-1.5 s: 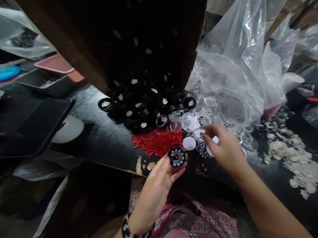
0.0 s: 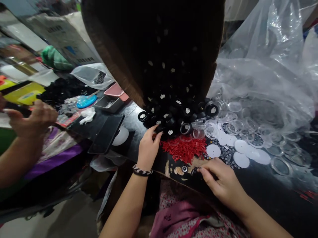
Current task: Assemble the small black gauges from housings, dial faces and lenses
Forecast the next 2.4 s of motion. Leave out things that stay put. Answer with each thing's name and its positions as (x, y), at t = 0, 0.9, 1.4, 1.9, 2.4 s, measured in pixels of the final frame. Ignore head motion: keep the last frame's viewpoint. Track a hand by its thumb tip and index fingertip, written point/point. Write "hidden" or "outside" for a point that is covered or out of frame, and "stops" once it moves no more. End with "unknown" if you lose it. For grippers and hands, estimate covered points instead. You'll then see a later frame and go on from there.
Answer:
round black gauge housing: (159, 128) (190, 172) (187, 165) (199, 166) (202, 170)
black dial face with white back: (213, 151) (216, 152) (204, 171) (207, 171) (207, 173)
left hand: (161, 131)/(158, 125) (189, 172)/(189, 158) (179, 161)/(185, 153) (198, 173)/(196, 160) (200, 174)/(200, 162)
right hand: (203, 169)/(201, 175) (217, 153)/(215, 146) (210, 168)/(206, 160) (206, 164)/(207, 163) (208, 167)/(210, 166)

